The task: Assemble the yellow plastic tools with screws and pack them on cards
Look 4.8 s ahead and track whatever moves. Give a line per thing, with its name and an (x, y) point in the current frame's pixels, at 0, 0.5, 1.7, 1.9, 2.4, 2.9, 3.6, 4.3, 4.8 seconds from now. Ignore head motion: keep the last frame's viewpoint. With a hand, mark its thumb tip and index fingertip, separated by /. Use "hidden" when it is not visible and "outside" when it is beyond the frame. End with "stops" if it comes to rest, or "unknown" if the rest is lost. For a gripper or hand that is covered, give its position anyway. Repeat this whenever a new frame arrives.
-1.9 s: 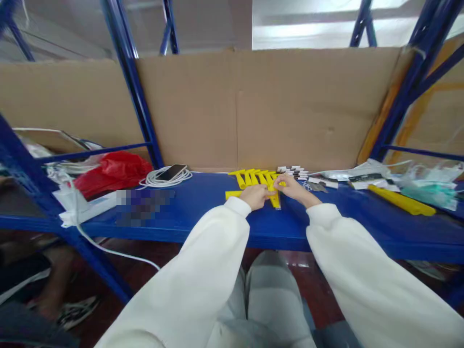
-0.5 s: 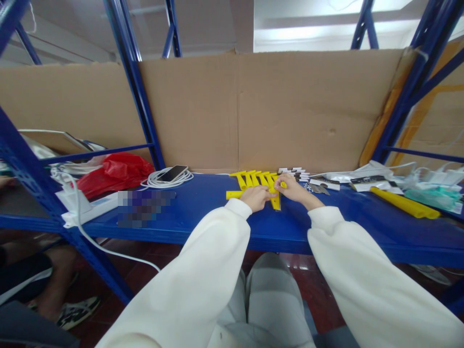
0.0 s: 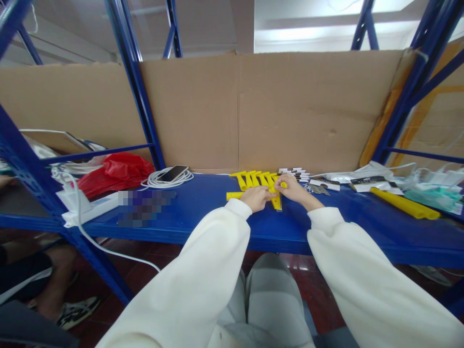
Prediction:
yellow plastic scraper: (256, 197) (256, 197) (262, 191) (262, 190) (262, 184) (246, 180) (251, 203) stops
left hand: (268, 198)/(275, 197) (267, 197)/(275, 195) (264, 189)/(271, 185) (264, 189)/(270, 181) (258, 188)/(263, 175) (251, 172)/(252, 171) (261, 189)/(261, 185) (263, 190)/(262, 185) unknown
right hand: (275, 186)/(275, 188) (274, 184)/(274, 187) (268, 184)/(272, 183) (267, 186)/(271, 187) (283, 178)/(279, 182) (310, 189)/(312, 186) (310, 189)/(308, 187) (309, 191)/(305, 187) (304, 187)/(301, 184)

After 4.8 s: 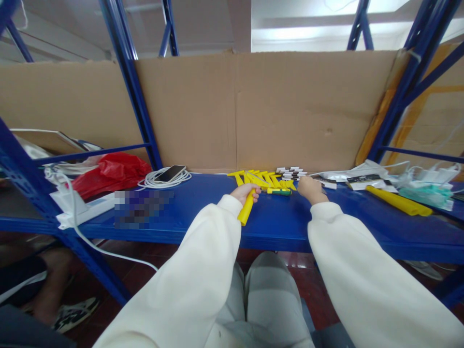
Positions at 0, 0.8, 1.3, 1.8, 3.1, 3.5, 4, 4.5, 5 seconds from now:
green and yellow screwdriver: (280, 192) (280, 192) (280, 192) (280, 192) (280, 192) (280, 192) (280, 192) (276, 191) (285, 172)
right hand: (301, 185)/(298, 183) (293, 193)/(288, 194) (295, 192)/(291, 196) (285, 185)/(283, 185) (266, 186)/(271, 182) (266, 182)/(269, 178) (266, 181)/(269, 180) (279, 195)/(281, 190) (286, 164)/(290, 166)

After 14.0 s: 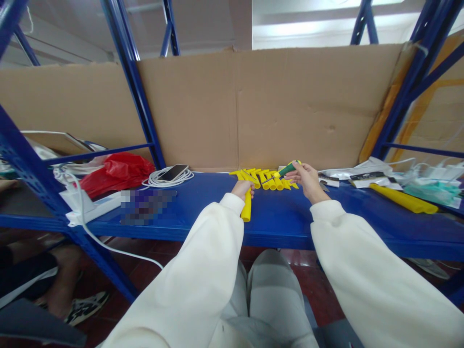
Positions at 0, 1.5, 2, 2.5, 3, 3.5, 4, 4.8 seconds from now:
yellow plastic scraper: (247, 199) (254, 186) (260, 191) (262, 188) (262, 188) (262, 188) (263, 182) (266, 182)
green and yellow screwdriver: (286, 170) (275, 192) stops
left hand: (256, 184)/(255, 181) (254, 188)/(263, 178) (258, 195)/(270, 189) (262, 193)/(271, 187) (261, 193)/(272, 186) (261, 192)/(272, 187) (262, 187)/(273, 179) (260, 189)/(275, 177)
right hand: (288, 158)/(294, 168) (305, 187)/(304, 187) unknown

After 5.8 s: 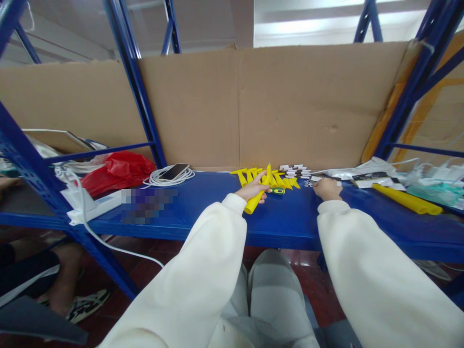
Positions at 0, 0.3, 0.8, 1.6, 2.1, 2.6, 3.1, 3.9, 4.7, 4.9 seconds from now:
green and yellow screwdriver: (276, 191) (276, 191) (276, 191) (276, 191) (276, 191) (275, 191) (273, 184) (282, 177) (291, 170) (291, 170)
left hand: (270, 187)/(264, 170) (270, 187)/(264, 171) (269, 186)/(267, 171) (273, 191)/(271, 173) (273, 190)/(271, 173) (268, 180)/(263, 166) (263, 179)/(258, 166) (262, 186)/(255, 173) stops
right hand: (313, 186)/(314, 185) (314, 187)/(314, 186) (294, 182)/(291, 183) (274, 174)/(279, 177) (274, 172)/(279, 173) (274, 185)/(277, 185) (275, 182)/(279, 181) unknown

